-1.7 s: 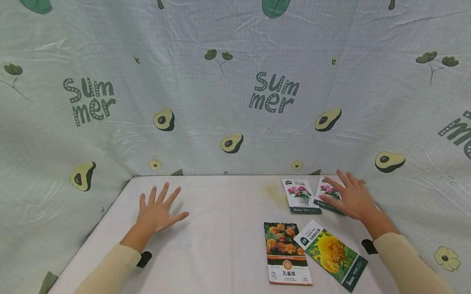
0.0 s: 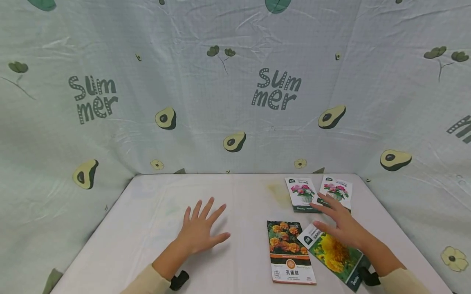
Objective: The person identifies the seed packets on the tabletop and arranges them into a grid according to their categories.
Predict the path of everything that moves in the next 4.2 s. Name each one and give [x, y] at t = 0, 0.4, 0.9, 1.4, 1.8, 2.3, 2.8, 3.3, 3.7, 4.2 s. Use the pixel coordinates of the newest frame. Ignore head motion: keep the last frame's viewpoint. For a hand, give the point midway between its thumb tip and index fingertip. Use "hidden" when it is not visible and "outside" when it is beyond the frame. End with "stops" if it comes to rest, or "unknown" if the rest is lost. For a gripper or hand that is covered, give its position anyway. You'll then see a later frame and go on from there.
left hand: [224, 219] [241, 229] [254, 235] [272, 239] [281, 245] [294, 250] [299, 247] stops
right hand: [309, 215] [307, 223] [307, 234] [307, 242] [307, 248] stops

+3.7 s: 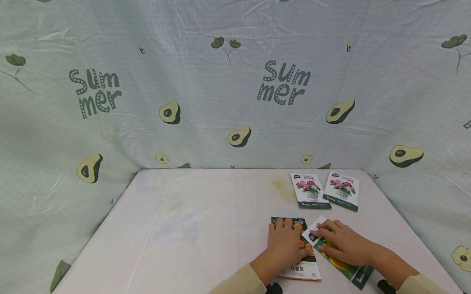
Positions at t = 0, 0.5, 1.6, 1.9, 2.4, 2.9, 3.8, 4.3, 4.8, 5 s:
orange marigold seed packet: [294, 247] [294, 247] [294, 248] [293, 248] [291, 248] [288, 249] [282, 250] [281, 250] [278, 250] [276, 250]
left hand: [305, 241] [306, 241] [306, 242] [306, 243] [304, 244] [301, 244] [296, 246] [295, 246] [293, 246] [291, 246]

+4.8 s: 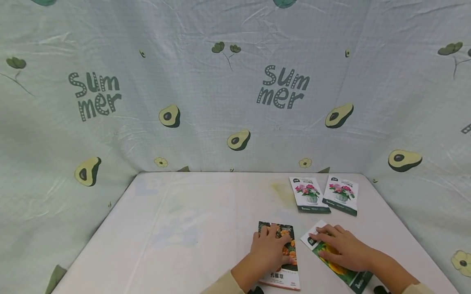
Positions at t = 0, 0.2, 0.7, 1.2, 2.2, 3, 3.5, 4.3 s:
orange marigold seed packet: [277, 254] [276, 254] [272, 255] [271, 255] [266, 255] [262, 254] [258, 254] [253, 253]
left hand: [293, 250] [290, 251] [287, 251] [287, 253] [282, 252] [277, 252] [273, 252] [269, 250]

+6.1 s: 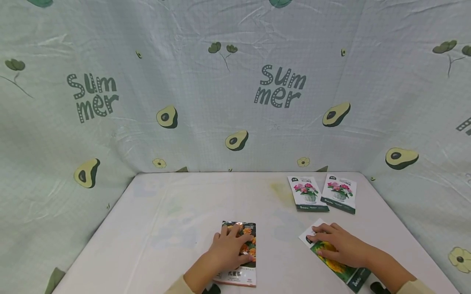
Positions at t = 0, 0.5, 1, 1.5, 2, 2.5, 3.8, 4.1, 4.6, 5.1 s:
orange marigold seed packet: [237, 252] [233, 251] [229, 251] [226, 252] stops
yellow marigold seed packet: [335, 253] [335, 253] [335, 253] [335, 253] [335, 254] [330, 253] [320, 252] [320, 251] [319, 252] [312, 251]
left hand: [252, 248] [248, 247] [243, 246] [242, 247] stops
right hand: [307, 247] [307, 247] [307, 247] [307, 247] [308, 247] [304, 245] [297, 245] [297, 247] [295, 246] [290, 245]

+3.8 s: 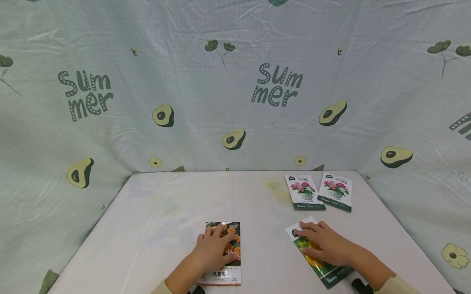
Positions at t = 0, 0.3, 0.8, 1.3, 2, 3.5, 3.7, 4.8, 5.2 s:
yellow marigold seed packet: [317, 250] [318, 250] [316, 250] [310, 250] [305, 249] [295, 248] [293, 247] [286, 247] [284, 247]
right hand: [294, 243] [295, 245] [292, 244] [288, 244] [282, 242] [274, 241] [273, 242] [266, 240] [264, 240]

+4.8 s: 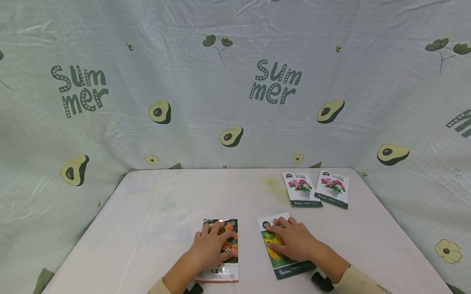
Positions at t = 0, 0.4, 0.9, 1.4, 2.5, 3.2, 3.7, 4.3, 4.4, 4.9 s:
yellow marigold seed packet: [283, 244] [281, 244] [277, 244] [275, 245] [270, 246] stops
right hand: [263, 237] [261, 237] [258, 237] [254, 237] [251, 239] stops

